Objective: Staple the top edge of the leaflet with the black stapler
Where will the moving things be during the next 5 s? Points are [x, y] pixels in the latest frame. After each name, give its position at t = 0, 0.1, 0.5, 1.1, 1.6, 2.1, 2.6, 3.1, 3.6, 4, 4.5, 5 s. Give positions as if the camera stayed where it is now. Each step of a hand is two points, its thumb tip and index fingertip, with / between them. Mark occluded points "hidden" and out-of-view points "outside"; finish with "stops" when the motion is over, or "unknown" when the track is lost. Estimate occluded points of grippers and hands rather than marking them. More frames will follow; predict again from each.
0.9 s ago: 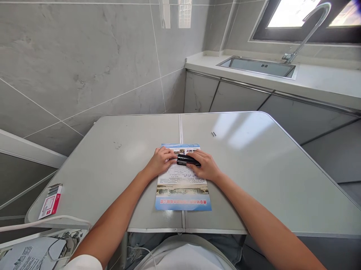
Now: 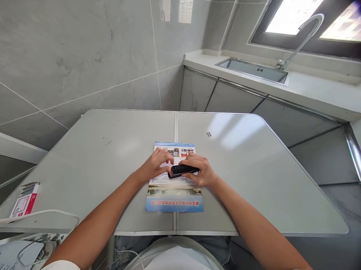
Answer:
black stapler: [184, 170] [185, 170] [212, 143] [203, 150] [200, 148] [199, 148] [199, 149] [198, 148] [198, 149] [195, 149] [196, 146] [204, 144]
blue and white printed leaflet: [175, 178] [175, 178] [176, 176] [179, 183] [180, 186] [182, 187] [183, 187] [183, 188] [183, 188] [183, 188] [180, 187] [177, 187]
left hand: [175, 168]/[172, 164] [176, 167]/[172, 163] [170, 154]/[170, 148] [172, 159]/[172, 150] [173, 162]/[174, 152] [174, 162]/[175, 153] [174, 163]/[175, 153] [173, 163]/[174, 154] [174, 163]/[174, 154] [173, 163]/[174, 154] [172, 162]/[173, 153] [170, 160]/[171, 152]
right hand: [182, 173]/[179, 166] [182, 173]/[179, 167] [208, 144]/[209, 138] [198, 154]/[195, 146] [197, 151]/[192, 142] [198, 151]/[190, 144] [197, 151]/[189, 146] [197, 150]/[189, 145] [197, 151]/[189, 146] [197, 151]/[187, 147] [200, 149]/[192, 142] [208, 146]/[203, 138]

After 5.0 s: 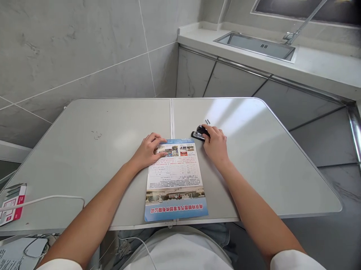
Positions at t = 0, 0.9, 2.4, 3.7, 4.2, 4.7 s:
black stapler: [201, 133] [167, 159] [210, 160] [179, 176] [156, 180] [145, 173]
blue and white printed leaflet: [175, 178] [168, 173] [209, 170] [178, 188] [154, 191] [143, 184]
left hand: [166, 152]/[167, 143] [155, 141]/[160, 140] [115, 123]/[119, 139] [124, 123]/[125, 139] [127, 124]/[121, 138] [113, 123]/[107, 137]
right hand: [206, 135]/[200, 127] [169, 164]/[166, 159] [228, 130]/[230, 135] [166, 162]/[155, 160] [147, 163]/[139, 161] [153, 143]/[150, 144]

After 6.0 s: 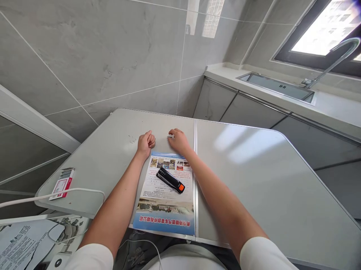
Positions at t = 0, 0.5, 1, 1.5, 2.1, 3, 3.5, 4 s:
left hand: [153, 131]/[146, 143] [154, 131]/[147, 142] [157, 132]/[149, 144] [162, 135]/[153, 145] [162, 135]/[152, 145] [174, 154]/[174, 154] [174, 152]/[172, 155] [174, 150]/[171, 153]
right hand: [172, 138]/[169, 136] [242, 149]/[242, 151] [240, 150]/[251, 158] [234, 153]/[246, 159] [234, 153]/[246, 159] [232, 152]/[244, 159] [200, 164]/[202, 166] [190, 178]/[190, 169]

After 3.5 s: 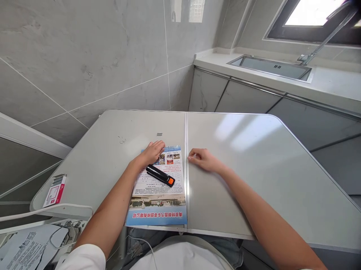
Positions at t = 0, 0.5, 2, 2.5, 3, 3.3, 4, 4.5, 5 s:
black stapler: [160, 175] [160, 175] [160, 175] [160, 175] [160, 175] [181, 171] [184, 160] [188, 158] [187, 158]
blue and white printed leaflet: [159, 184] [160, 182] [181, 181] stops
left hand: [164, 149]/[163, 152] [164, 146]/[163, 150] [172, 157]/[177, 152] [171, 157]/[176, 152] [171, 157]/[176, 152] [171, 158]/[176, 152] [172, 157]/[177, 152] [172, 157]/[176, 152] [176, 162]/[174, 158]
right hand: [189, 158]/[193, 159] [180, 172]/[179, 164] [200, 169]/[198, 171] unknown

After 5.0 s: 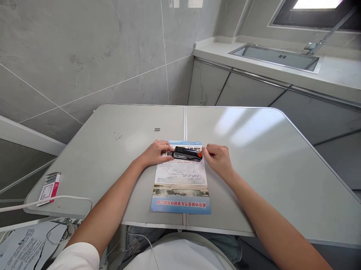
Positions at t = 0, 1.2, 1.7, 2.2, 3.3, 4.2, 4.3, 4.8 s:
black stapler: [187, 154] [185, 154] [185, 150] [192, 152] [185, 161] [185, 161] [185, 161] [190, 152]
silver staple strips: [157, 130] [157, 130] [157, 130] [157, 130] [157, 130] [162, 133] [164, 132] [166, 139]
silver staple strips: hidden hidden hidden [163, 139] [221, 131] stops
left hand: [175, 158]/[173, 154] [175, 160]/[174, 152] [167, 138]/[176, 145] [163, 140]/[168, 135] [159, 135]/[160, 134] [164, 136]/[165, 133] [164, 135]/[164, 134] [170, 142]/[170, 138]
right hand: [205, 148]/[215, 160] [189, 158]/[185, 151] [189, 161]/[179, 161] [192, 156]/[190, 149] [218, 139]/[216, 133] [196, 154]/[193, 154] [187, 165]/[185, 154] [189, 157]/[189, 150]

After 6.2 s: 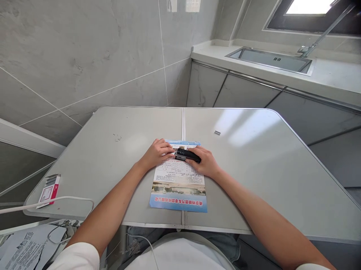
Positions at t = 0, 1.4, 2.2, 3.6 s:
black stapler: [188, 155] [190, 161] [210, 146] [199, 148]
blue and white printed leaflet: [179, 175] [179, 175] [180, 178] [183, 183]
left hand: [175, 155]/[174, 154] [180, 162]/[179, 155] [178, 161]/[178, 147] [186, 170]/[192, 157]
right hand: [187, 159]/[186, 154] [189, 165]/[187, 158] [205, 151]/[205, 145] [202, 150]/[193, 143]

